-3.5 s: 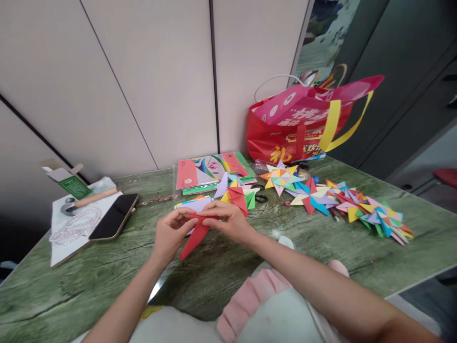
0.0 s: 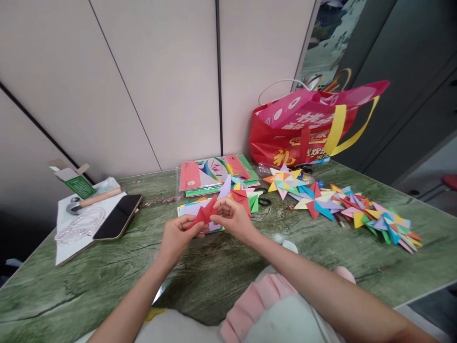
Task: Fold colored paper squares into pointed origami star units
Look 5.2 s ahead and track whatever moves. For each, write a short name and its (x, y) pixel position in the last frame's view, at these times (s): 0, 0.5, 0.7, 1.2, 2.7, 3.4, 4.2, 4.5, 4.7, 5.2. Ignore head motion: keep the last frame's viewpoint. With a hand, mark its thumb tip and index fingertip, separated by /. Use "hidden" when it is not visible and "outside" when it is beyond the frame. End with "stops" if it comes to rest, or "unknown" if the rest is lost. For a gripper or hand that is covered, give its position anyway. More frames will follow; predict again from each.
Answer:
red folded origami paper: (204, 215) (207, 215) (210, 215) (209, 221) (203, 215) (206, 213) (203, 223) (205, 232) stops
left hand: (207, 223)/(205, 222) (211, 226)/(209, 229) (210, 225)/(211, 227) (215, 231)/(211, 235) (214, 228)/(211, 237) (213, 228)/(213, 225) (199, 220)/(198, 220) (202, 221)/(203, 223) (202, 221)/(203, 222) (206, 223)/(206, 225)
right hand: (210, 218)/(215, 210) (208, 222)/(212, 206) (208, 224)/(209, 220) (207, 227)/(206, 225) (206, 224)/(207, 217) (209, 219)/(213, 213) (209, 222)/(205, 219) stops

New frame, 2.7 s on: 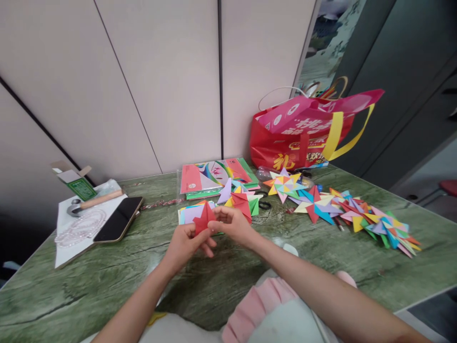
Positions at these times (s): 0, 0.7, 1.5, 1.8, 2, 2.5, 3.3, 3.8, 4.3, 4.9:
red folded origami paper: (205, 218) (208, 216) (205, 225) (206, 235) (206, 236) (205, 237) (206, 237) (205, 233) (202, 232) (201, 229)
left hand: (216, 231)/(213, 240) (215, 231)/(215, 228) (201, 222)/(200, 223) (204, 224)/(205, 226) (204, 224)/(204, 225) (207, 226)/(208, 228) (207, 225)/(207, 223) (210, 227)/(209, 232) (207, 222)/(208, 233) (202, 217)/(207, 228)

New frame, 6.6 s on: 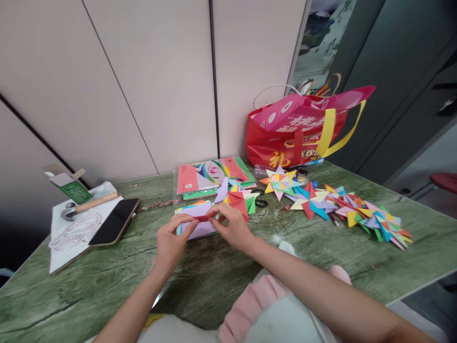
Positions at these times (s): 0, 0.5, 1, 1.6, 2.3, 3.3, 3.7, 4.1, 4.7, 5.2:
red folded origami paper: (202, 218) (198, 215) (237, 190) (240, 188) stops
left hand: (198, 222)/(198, 221) (195, 219)/(194, 221) (198, 239)/(197, 217) (196, 234)/(199, 224) (187, 215)/(175, 202) (195, 220)/(190, 206) (198, 222)/(194, 210) (200, 225)/(194, 211) (197, 222)/(192, 211) (196, 220)/(192, 212)
right hand: (212, 218)/(208, 218) (207, 229)/(205, 229) (222, 203)/(228, 183) (221, 223)/(210, 213) (214, 213)/(212, 211) stops

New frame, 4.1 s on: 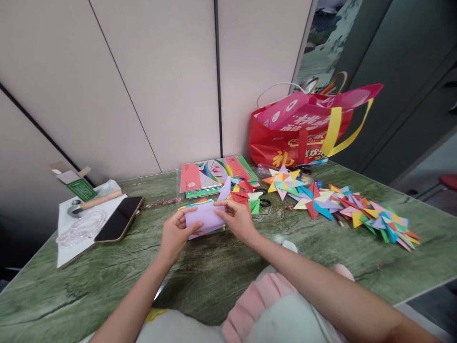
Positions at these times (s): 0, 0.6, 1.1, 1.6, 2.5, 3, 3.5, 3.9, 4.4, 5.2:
left hand: (204, 223)/(198, 209) (201, 219)/(196, 209) (199, 217)/(196, 210) (204, 221)/(198, 212) (204, 222)/(200, 214) (205, 223)/(201, 216) (208, 224)/(206, 215) (208, 226)/(207, 221) (206, 226)/(202, 202) (204, 223)/(202, 211)
right hand: (216, 211)/(214, 206) (216, 210)/(215, 206) (215, 211)/(215, 208) (213, 215)/(211, 210) (213, 215)/(212, 209) (212, 217)/(211, 215) (214, 212)/(215, 211) (214, 213)/(214, 213) (213, 216)/(214, 215) (210, 227)/(212, 207)

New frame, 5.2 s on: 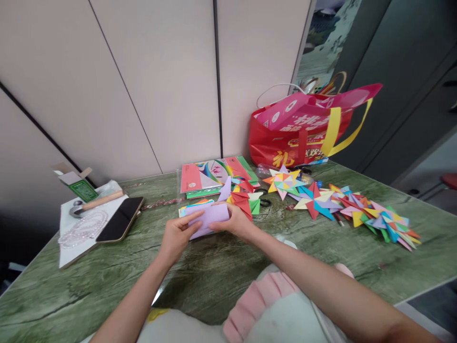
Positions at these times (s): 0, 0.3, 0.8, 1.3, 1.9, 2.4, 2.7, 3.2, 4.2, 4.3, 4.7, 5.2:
left hand: (204, 223)/(203, 211) (204, 223)/(203, 211) (201, 221)/(199, 210) (199, 219)/(196, 208) (202, 223)/(203, 212) (206, 226)/(206, 212) (201, 221)/(198, 209) (204, 228)/(201, 210) (192, 220)/(181, 209) (188, 216)/(178, 208) (196, 213)/(199, 218) (202, 219)/(205, 216)
right hand: (211, 227)/(213, 207) (210, 226)/(210, 216) (211, 221)/(213, 214) (213, 218)/(216, 211) (210, 229)/(214, 207) (213, 229)/(215, 207) (218, 220)/(220, 205) (210, 229)/(212, 208) (213, 221)/(215, 206) (214, 220)/(216, 205) (216, 217)/(214, 202) (218, 214)/(213, 203)

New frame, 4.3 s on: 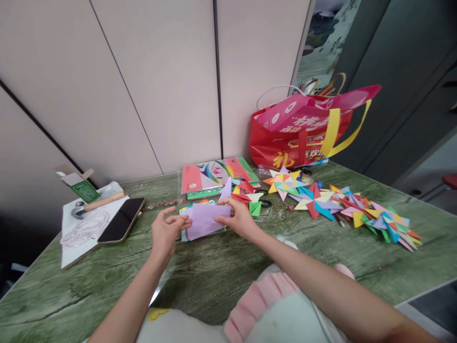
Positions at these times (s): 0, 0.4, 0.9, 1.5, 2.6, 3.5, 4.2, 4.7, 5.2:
left hand: (189, 217)/(179, 209) (197, 214)/(200, 218) (203, 219)/(206, 216) (208, 229)/(211, 221) (202, 219)/(206, 219) (207, 222)/(208, 212) (209, 224)/(211, 216) (209, 223)/(211, 217) (211, 228)/(210, 214)
right hand: (214, 220)/(217, 206) (217, 218)/(215, 203) (219, 214)/(214, 203) (219, 217)/(208, 206) (206, 236)/(205, 238) (208, 224)/(211, 219) (208, 221)/(216, 220) (209, 222)/(215, 221) (208, 225)/(214, 223)

